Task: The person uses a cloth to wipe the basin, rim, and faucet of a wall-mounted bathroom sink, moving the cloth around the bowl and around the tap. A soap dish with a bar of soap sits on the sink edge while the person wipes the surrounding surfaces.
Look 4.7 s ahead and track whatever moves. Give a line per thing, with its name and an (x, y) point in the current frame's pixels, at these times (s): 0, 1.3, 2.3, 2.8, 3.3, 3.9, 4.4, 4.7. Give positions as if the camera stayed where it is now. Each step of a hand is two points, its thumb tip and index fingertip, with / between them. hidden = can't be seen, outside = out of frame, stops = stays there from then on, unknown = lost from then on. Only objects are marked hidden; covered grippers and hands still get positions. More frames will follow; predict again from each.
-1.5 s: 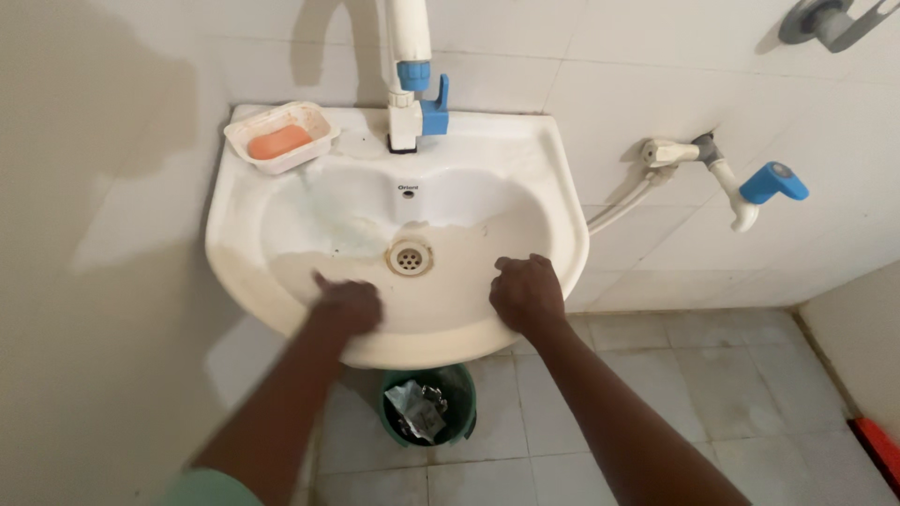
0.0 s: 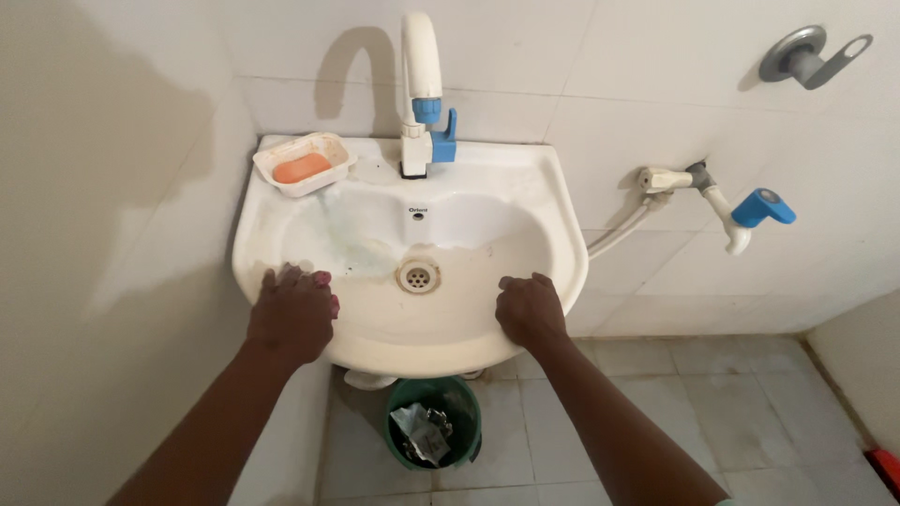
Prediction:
pink cleaning cloth: (322, 288) (484, 332) (460, 332) (448, 332) (486, 344) (534, 285) (458, 361) (570, 321)
left hand: (329, 307)/(327, 295) (389, 352)/(348, 304) (365, 332)/(351, 304) (368, 328)/(359, 300) (370, 332)/(367, 306) (382, 332)/(361, 303) (376, 341)/(366, 312) (375, 338)/(360, 311)
right hand: (509, 301)/(511, 312) (476, 333)/(494, 328) (439, 323)/(449, 311) (454, 329)/(480, 338) (397, 338)/(407, 345) (528, 298)/(527, 282) (374, 372)/(382, 358) (496, 323)/(515, 335)

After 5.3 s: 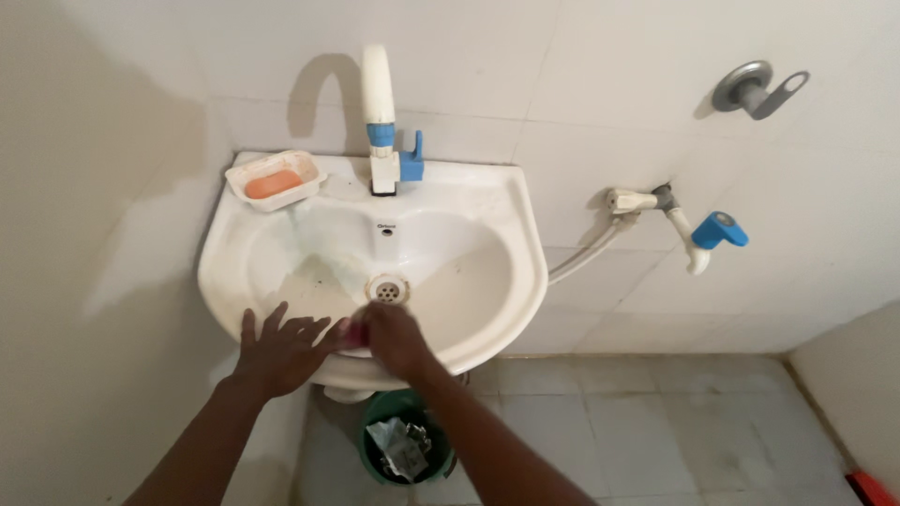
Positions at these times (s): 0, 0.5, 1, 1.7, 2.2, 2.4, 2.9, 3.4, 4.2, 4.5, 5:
pink cleaning cloth: (353, 335) (469, 302) (354, 365) hidden hidden hidden (279, 262) (382, 375) (382, 328) (418, 355) (374, 360)
left hand: (330, 348)/(342, 321) (348, 347)/(313, 333) (331, 329)/(342, 293) (320, 343)/(316, 343) (373, 355)/(370, 357) (410, 357)/(400, 363) (312, 316)/(293, 280) (392, 368)/(382, 375) (394, 366)/(381, 360) (423, 346)/(407, 318) (335, 372)/(320, 319)
right hand: (358, 319)/(362, 333) (474, 316)/(458, 300) (329, 332)/(330, 331) (429, 321)/(438, 336) (425, 321)/(436, 337) (425, 322)/(435, 337) (427, 326)/(437, 339) (422, 326)/(432, 338) (425, 324)/(435, 334) (422, 320)/(430, 333) (374, 346)/(390, 354)

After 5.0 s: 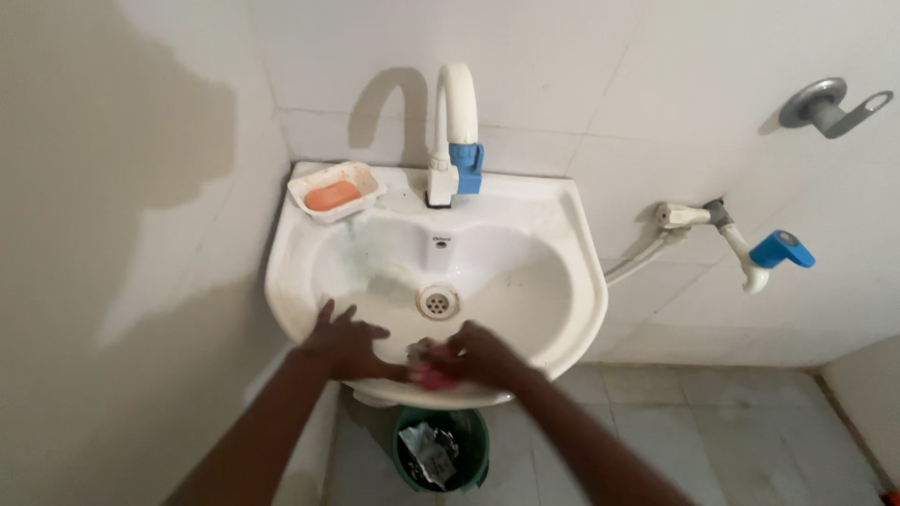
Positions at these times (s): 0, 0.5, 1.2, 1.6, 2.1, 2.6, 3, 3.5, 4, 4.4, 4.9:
pink cleaning cloth: (435, 371) (405, 348) (423, 348) (433, 348) (498, 366) (418, 345) (442, 355) (470, 366) (479, 365) (487, 365) (539, 295)
left hand: (405, 386)/(380, 329) (381, 347)/(348, 297) (361, 337)/(340, 310) (367, 336)/(355, 303) (366, 332)/(358, 316) (369, 328)/(377, 332) (393, 349)/(378, 345) (378, 346)/(371, 351) (373, 348)/(367, 354) (375, 349)/(361, 357) (371, 352)/(370, 348)
right hand: (435, 357)/(449, 365) (402, 356)/(402, 353) (500, 349)/(487, 320) (435, 355)/(447, 362) (466, 344)/(485, 348) (415, 346)/(442, 365) (500, 339)/(505, 333) (450, 361)/(479, 368) (419, 365)/(431, 376) (498, 360)/(500, 374) (536, 303)/(539, 299)

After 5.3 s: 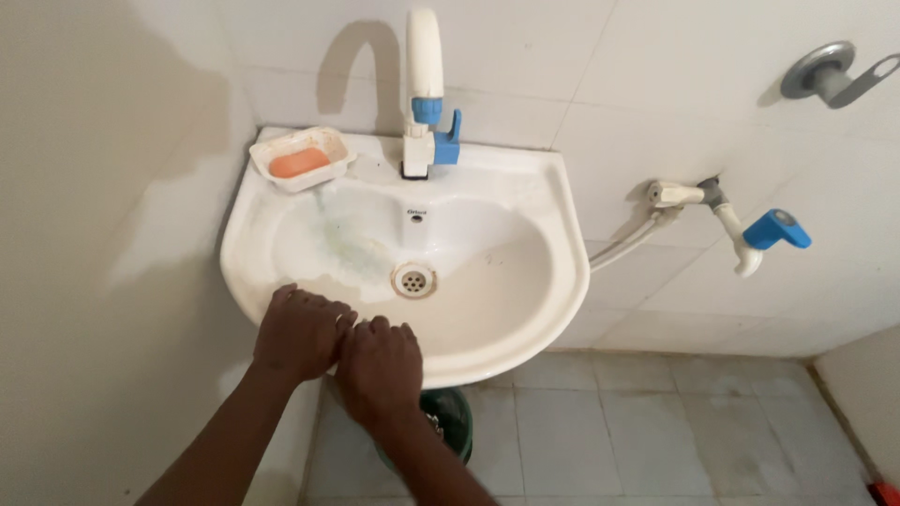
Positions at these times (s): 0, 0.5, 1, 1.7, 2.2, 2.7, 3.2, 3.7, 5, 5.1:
pink cleaning cloth: (514, 280) (506, 292) (386, 342) (271, 270) (397, 322) (282, 273) (404, 318) (401, 382) (453, 350) (447, 369)
left hand: (349, 318)/(341, 316) (350, 316)/(343, 318) (376, 308)/(384, 300) (271, 284)/(291, 287) (421, 355)/(422, 334) (258, 300)/(286, 288) (416, 356)/(422, 321) (428, 413)/(407, 321) (380, 348)/(373, 345) (378, 343)/(370, 349)
right hand: (348, 353)/(357, 353) (499, 295)/(508, 306) (393, 282)/(400, 268) (465, 311)/(474, 300) (460, 308)/(472, 312) (464, 311)/(477, 326) (468, 316)/(479, 327) (394, 360)/(403, 333) (443, 266)/(471, 277) (436, 320)/(463, 324)

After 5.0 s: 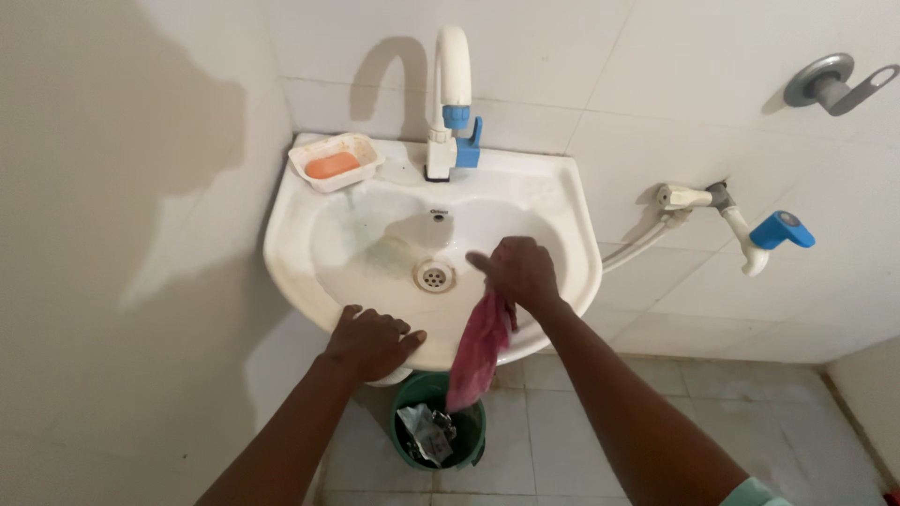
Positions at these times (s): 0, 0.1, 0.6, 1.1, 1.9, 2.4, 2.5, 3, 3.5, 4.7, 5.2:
pink cleaning cloth: (481, 344) (475, 363) hidden hidden (492, 294) (418, 351) (436, 345) (570, 269) hidden hidden (497, 347)
left hand: (416, 340)/(408, 338) (414, 336)/(404, 342) (402, 313)/(395, 324) (412, 317)/(398, 302) (416, 319)/(385, 335) (420, 307)/(383, 335) (419, 307)/(385, 334) (425, 316)/(405, 319) (422, 312)/(399, 339) (419, 319)/(404, 330) (420, 316)/(400, 330)
right hand: (471, 264)/(497, 275) (465, 316)/(489, 320) (456, 333)/(481, 344) (437, 328)/(469, 310) (475, 289)/(484, 254) (403, 343)/(406, 350) (437, 348)/(447, 355) (553, 285)/(562, 267) (421, 359)/(423, 351) (490, 335)/(493, 351) (426, 343)/(444, 352)

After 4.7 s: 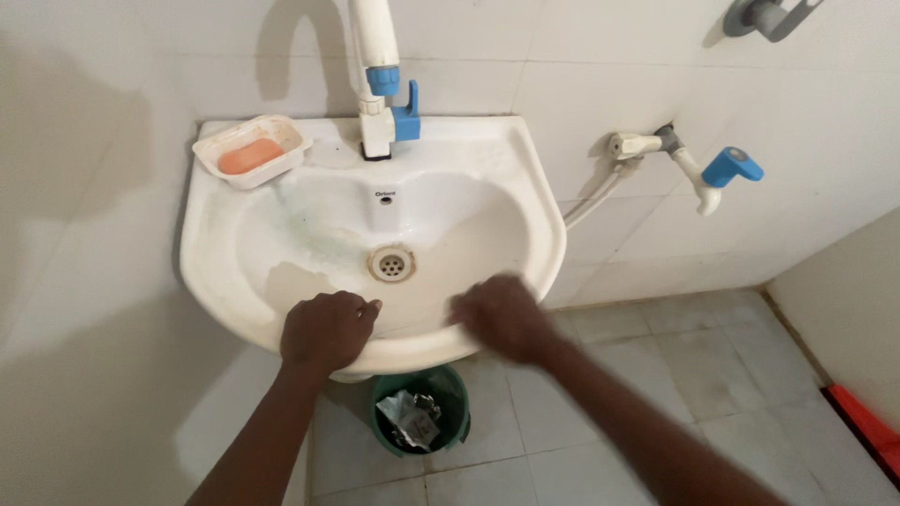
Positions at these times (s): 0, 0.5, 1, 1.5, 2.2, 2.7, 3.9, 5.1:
pink cleaning cloth: hidden (463, 321) (494, 237) (506, 233) (521, 228) (500, 185) (493, 289) (514, 275)
left hand: (376, 306)/(361, 320) (376, 303)/(357, 321) (372, 304)/(357, 321) (373, 305)/(356, 330) (370, 304)/(356, 327) (370, 324)/(356, 338) (335, 315)/(323, 311) (335, 315)/(325, 297)
right hand: (454, 311)/(460, 327) (388, 330)/(409, 335) (484, 254)/(488, 248) (378, 338)/(382, 345) (521, 260)/(521, 222) (514, 204)/(499, 173) (506, 288)/(491, 276) (499, 297)/(503, 291)

